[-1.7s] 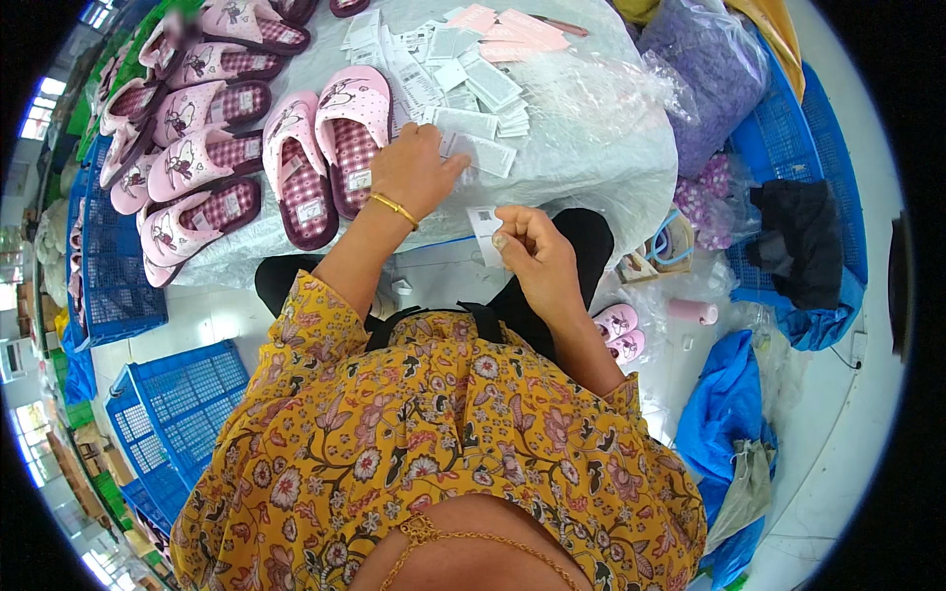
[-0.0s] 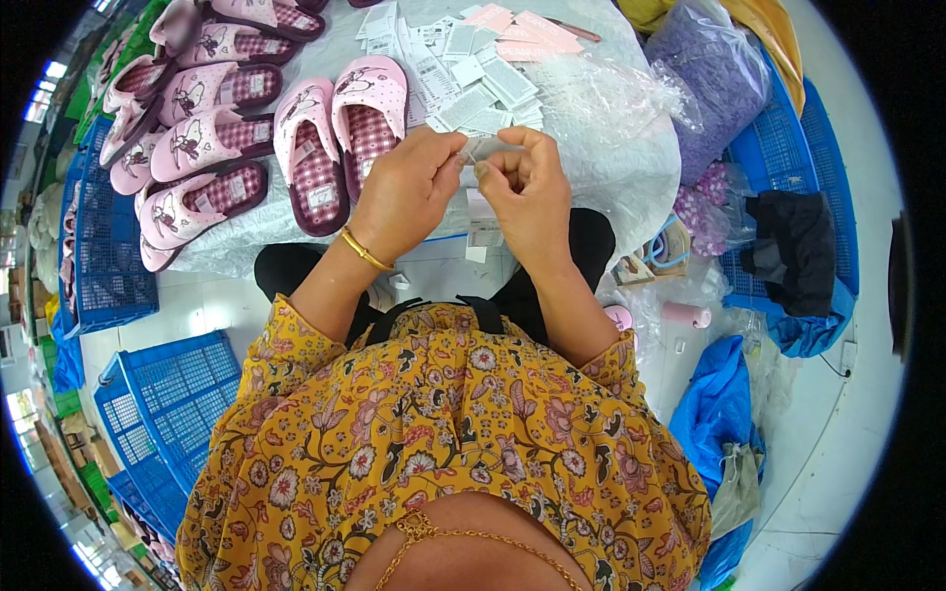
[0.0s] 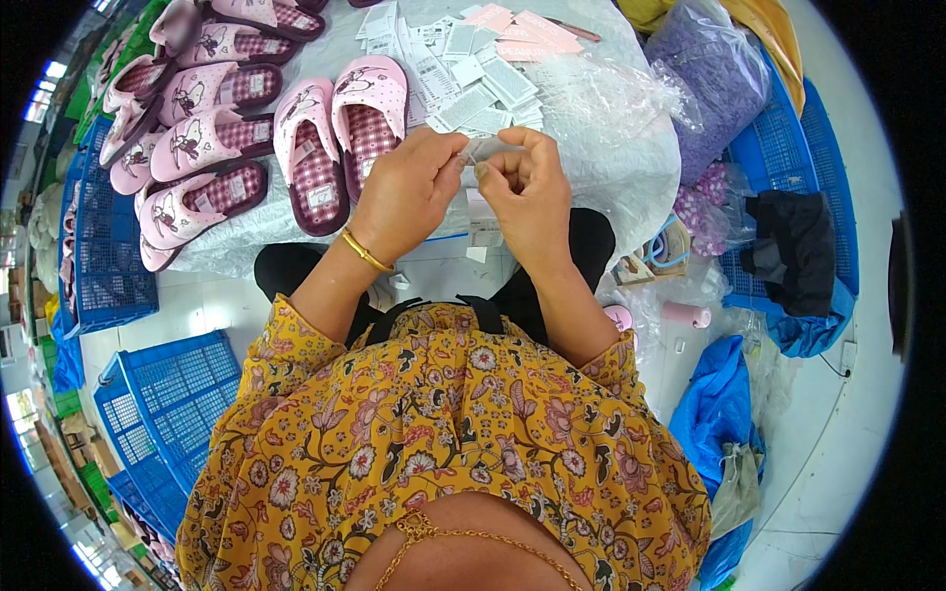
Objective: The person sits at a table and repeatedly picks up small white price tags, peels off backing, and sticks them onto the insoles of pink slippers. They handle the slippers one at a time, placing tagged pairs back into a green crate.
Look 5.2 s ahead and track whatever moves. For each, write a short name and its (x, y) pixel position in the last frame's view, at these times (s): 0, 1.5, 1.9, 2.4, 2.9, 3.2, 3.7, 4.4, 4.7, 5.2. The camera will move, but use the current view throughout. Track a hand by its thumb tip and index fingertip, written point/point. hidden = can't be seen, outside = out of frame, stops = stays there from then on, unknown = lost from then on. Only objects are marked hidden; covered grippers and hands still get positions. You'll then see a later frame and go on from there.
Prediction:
bunch of white and pink paper tags: (482, 214) (487, 216) (498, 215) (503, 211) (500, 213) (487, 212) (438, 237) (395, 232) (401, 233) (405, 222)
pink slipper with plaid insole: (309, 154) (309, 154) (309, 154) (309, 154) (309, 154) (309, 154) (309, 154) (325, 165) (328, 163) (333, 164)
left hand: (454, 161)/(461, 143) (470, 84)/(460, 66) (453, 71)/(444, 66) (486, 143)/(476, 129) (488, 167)/(488, 153) (474, 179)/(475, 181) (436, 212)/(441, 203) (356, 127)/(357, 123) (352, 129)/(365, 122) (359, 130)/(369, 124)
right hand: (481, 171)/(504, 139) (500, 211)/(502, 202) (510, 201)/(512, 194) (499, 154)/(520, 127) (500, 165)/(506, 150) (483, 192)/(488, 181) (454, 219)/(456, 207) (380, 153)/(391, 130) (378, 158)/(390, 136) (378, 146)/(393, 126)

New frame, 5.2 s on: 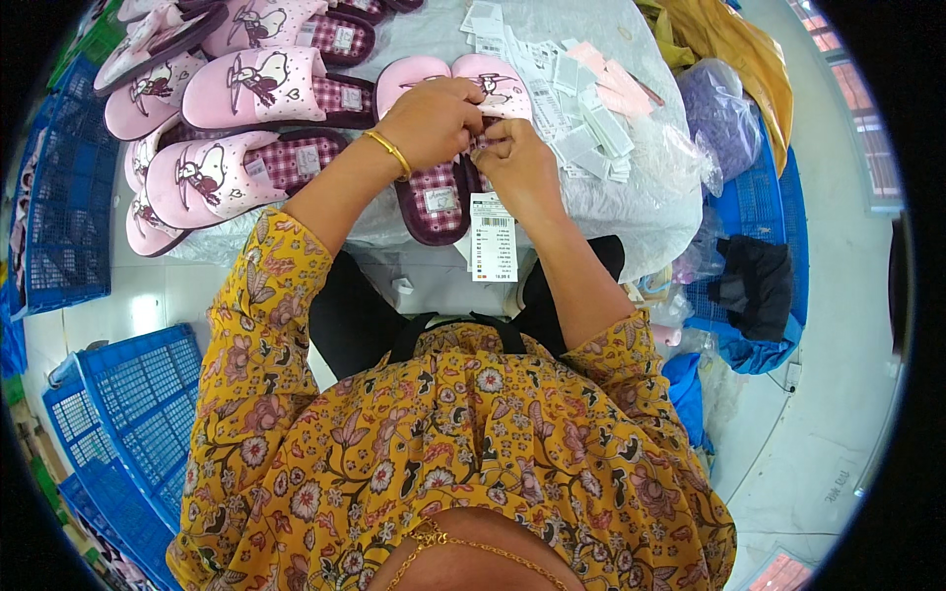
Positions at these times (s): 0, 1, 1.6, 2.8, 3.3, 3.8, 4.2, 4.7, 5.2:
bunch of white and pink paper tags: (492, 238) (492, 173) (485, 189) (485, 200) (485, 197) (483, 199) (480, 200) (478, 198) (473, 195)
pink slipper with plaid insole: (492, 129) (511, 152) (500, 132) (501, 124) stops
left hand: (464, 131)/(473, 128) (473, 106)/(487, 98) (429, 129)/(441, 123) (435, 144)/(454, 125) stops
right hand: (479, 154)/(495, 137) (503, 125)/(505, 111) (483, 151)/(488, 125) (473, 158)/(474, 132) (471, 153)/(470, 144) (472, 148)/(475, 145) (470, 150)/(475, 152) (472, 148)/(474, 151) (471, 148)/(470, 134)

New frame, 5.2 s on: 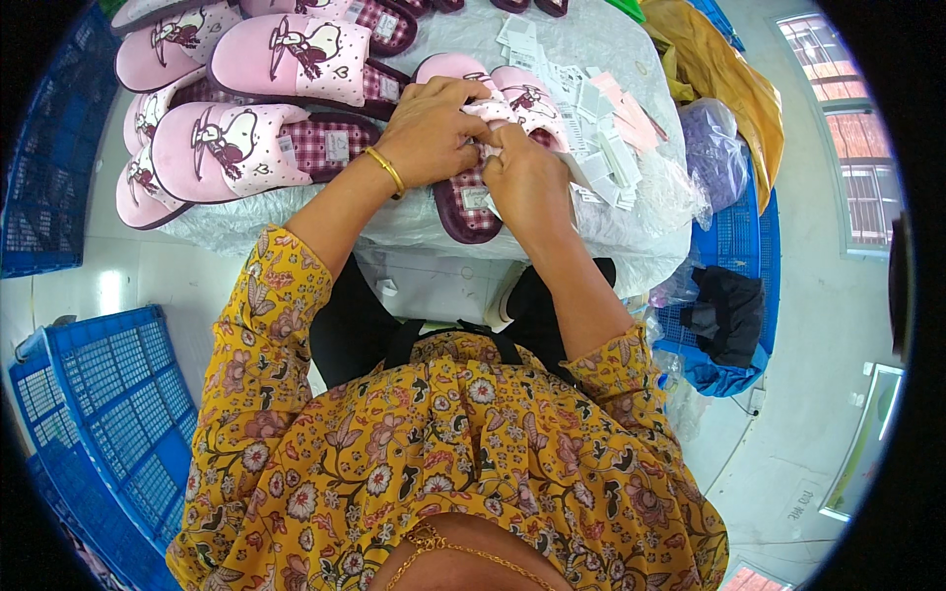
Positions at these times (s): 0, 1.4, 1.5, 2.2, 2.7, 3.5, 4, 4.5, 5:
bunch of white and pink paper tags: (494, 205) (501, 186) (499, 187) (500, 195) (502, 196) (505, 210) (498, 202) (505, 198) (484, 193)
left hand: (467, 150)/(481, 136) (490, 87)/(498, 90) (495, 95)/(502, 96) (502, 163)/(502, 157) (503, 166)/(507, 156) (525, 175)/(513, 166) (509, 169)/(510, 158) (477, 136)/(479, 126) (449, 125)/(435, 97)
right hand: (499, 159)/(499, 145) (512, 218)/(507, 190) (509, 221)/(506, 194) (524, 181)/(529, 167) (524, 177)/(532, 169) (526, 180)/(527, 175) (516, 177)/(522, 173) (530, 184)/(539, 180) (495, 148)/(514, 112)

